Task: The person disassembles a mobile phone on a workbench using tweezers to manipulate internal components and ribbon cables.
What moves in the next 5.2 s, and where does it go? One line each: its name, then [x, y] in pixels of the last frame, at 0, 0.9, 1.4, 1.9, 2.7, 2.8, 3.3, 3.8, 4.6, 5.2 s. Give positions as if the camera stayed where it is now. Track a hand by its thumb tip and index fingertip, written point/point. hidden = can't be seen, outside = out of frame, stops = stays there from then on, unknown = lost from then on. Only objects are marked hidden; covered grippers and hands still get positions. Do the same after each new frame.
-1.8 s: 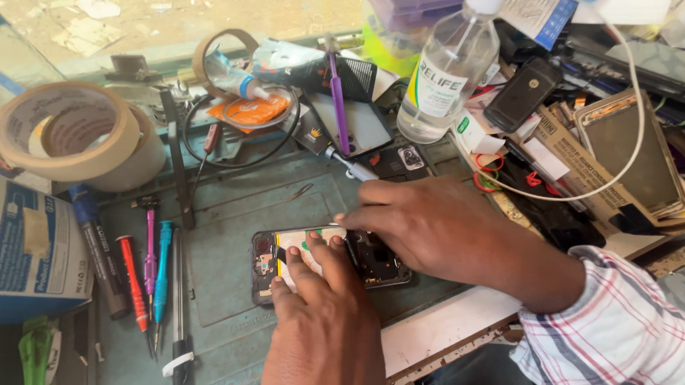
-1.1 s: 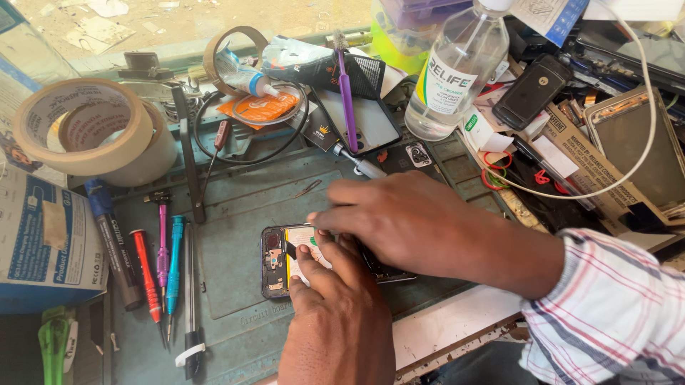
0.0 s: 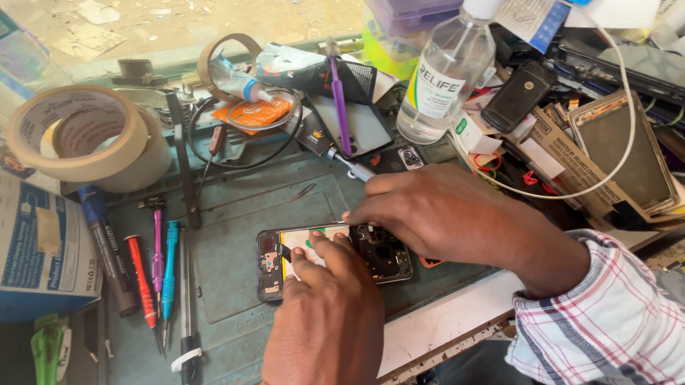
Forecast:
left hand: [348, 285]/[332, 229] [346, 284]/[336, 230] [328, 280]/[319, 239] [358, 292]/[322, 244] [355, 291]/[322, 246] [354, 292]/[321, 250] [355, 290]/[318, 251] [359, 291]/[321, 250] [361, 292]/[322, 258] [358, 294]/[317, 252]
right hand: [382, 227]/[359, 219] [424, 211]/[404, 211] [414, 214]/[389, 207] [405, 212]/[386, 206] [400, 215]/[378, 208] [399, 216]/[378, 210] [397, 217]/[378, 206] [400, 214]/[386, 205] [412, 209]/[397, 201] [413, 208]/[399, 200]

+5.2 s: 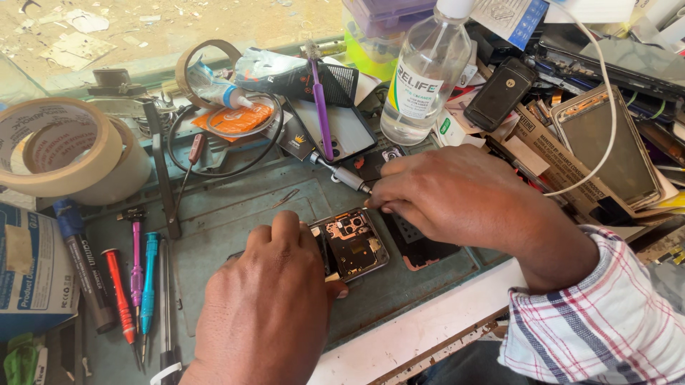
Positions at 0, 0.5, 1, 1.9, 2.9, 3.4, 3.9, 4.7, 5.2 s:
opened smartphone with exposed battery: [310, 261] [308, 263] [284, 276] [272, 283] stops
left hand: [339, 299]/[297, 257] [336, 295]/[293, 256] [321, 287]/[251, 266] [318, 281]/[251, 253] [321, 283]/[261, 247] [322, 283]/[269, 253] [319, 287]/[273, 260] [319, 287]/[266, 254] [324, 287]/[271, 251]
right hand: [392, 211]/[379, 203] [390, 203]/[377, 195] [377, 207]/[350, 198] [353, 230]/[340, 216] [362, 241]/[348, 226] [357, 241]/[347, 224] [344, 234]/[337, 223] [332, 226]/[315, 214] [320, 219]/[321, 210]

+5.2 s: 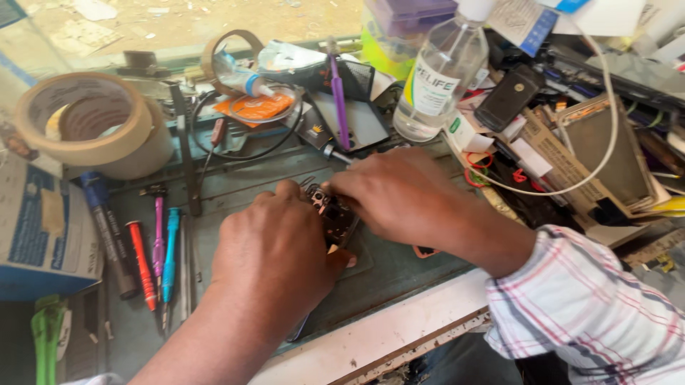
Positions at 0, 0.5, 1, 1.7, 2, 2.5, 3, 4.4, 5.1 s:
left hand: [351, 262]/[302, 227] [352, 262]/[304, 228] [350, 262]/[302, 226] [349, 264]/[301, 230] [347, 266]/[302, 229] [350, 264]/[301, 225] [350, 265]/[306, 228] [323, 199]/[319, 167] [294, 213]/[260, 219]
right hand: [349, 201]/[349, 194] [348, 203]/[353, 189] [352, 202]/[355, 193] [347, 198]/[352, 191] [349, 201]/[350, 193] [340, 196]/[345, 187] [347, 198]/[350, 190] [347, 198]/[341, 176] [380, 145]/[359, 131]

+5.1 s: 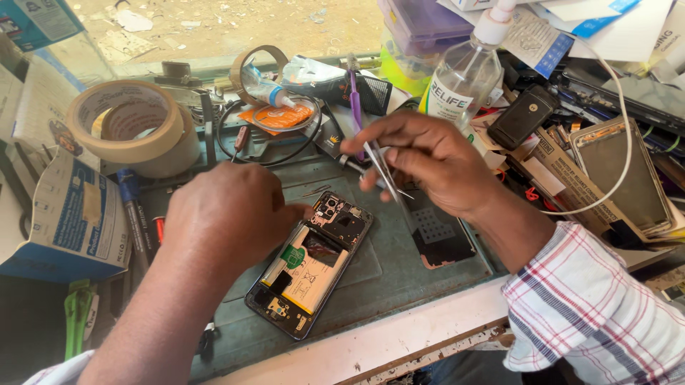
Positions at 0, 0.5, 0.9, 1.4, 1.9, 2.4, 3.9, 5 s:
metal tweezers: [385, 180] [403, 173] [406, 176] [381, 188] [379, 188] [383, 183] stops
left hand: [303, 217]/[271, 221] [319, 200]/[311, 196] [292, 173]/[285, 171] [320, 257]/[284, 237] [318, 257]/[284, 234] stops
right hand: [388, 154]/[368, 140] [352, 172]/[356, 161] [357, 175]/[350, 166] [344, 199]/[339, 190] [340, 199]/[339, 189] [341, 190]/[342, 185] [341, 193]/[345, 188] [344, 192]/[350, 189]

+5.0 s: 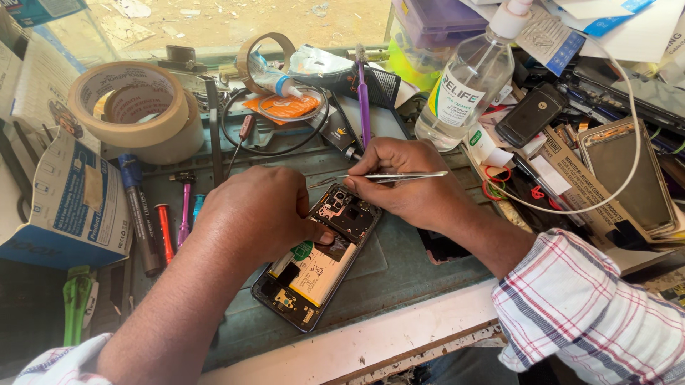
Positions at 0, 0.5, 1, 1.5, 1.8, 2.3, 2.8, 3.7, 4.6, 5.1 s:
metal tweezers: [394, 176] [395, 174] [384, 180] [378, 191] [380, 180] [383, 173] [385, 174] [430, 177] [424, 171] [409, 173]
left hand: [325, 248]/[294, 221] [326, 247]/[294, 220] [326, 247]/[296, 217] [325, 247]/[295, 220] [323, 247]/[296, 223] [324, 247]/[296, 222] [325, 247]/[295, 219] [361, 263]/[316, 210] stops
right hand: [352, 184]/[358, 181] [351, 183]/[357, 178] [341, 188]/[349, 182] [335, 206]/[340, 200] [338, 190]/[347, 184] [341, 181]/[349, 177] [344, 179]/[355, 176] [382, 201]/[386, 196] [372, 195]/[382, 187] [363, 191]/[370, 184]

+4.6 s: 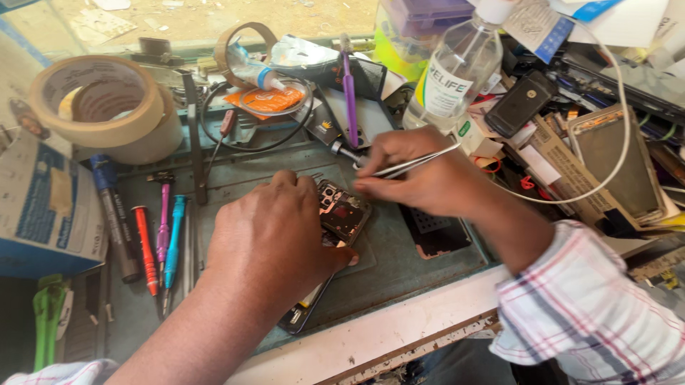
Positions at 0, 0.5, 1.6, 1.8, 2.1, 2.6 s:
metal tweezers: [411, 165] [396, 167] [409, 177] [413, 174] [409, 185] [396, 208]
left hand: [351, 260]/[303, 205] [350, 261]/[301, 204] [353, 260]/[301, 203] [350, 260]/[301, 205] [352, 261]/[301, 204] [298, 289]/[303, 219]
right hand: [359, 190]/[369, 182] [349, 186]/[356, 179] [365, 218]/[373, 213] [370, 215]/[377, 209] [364, 224]/[375, 217] [353, 252]/[360, 240]

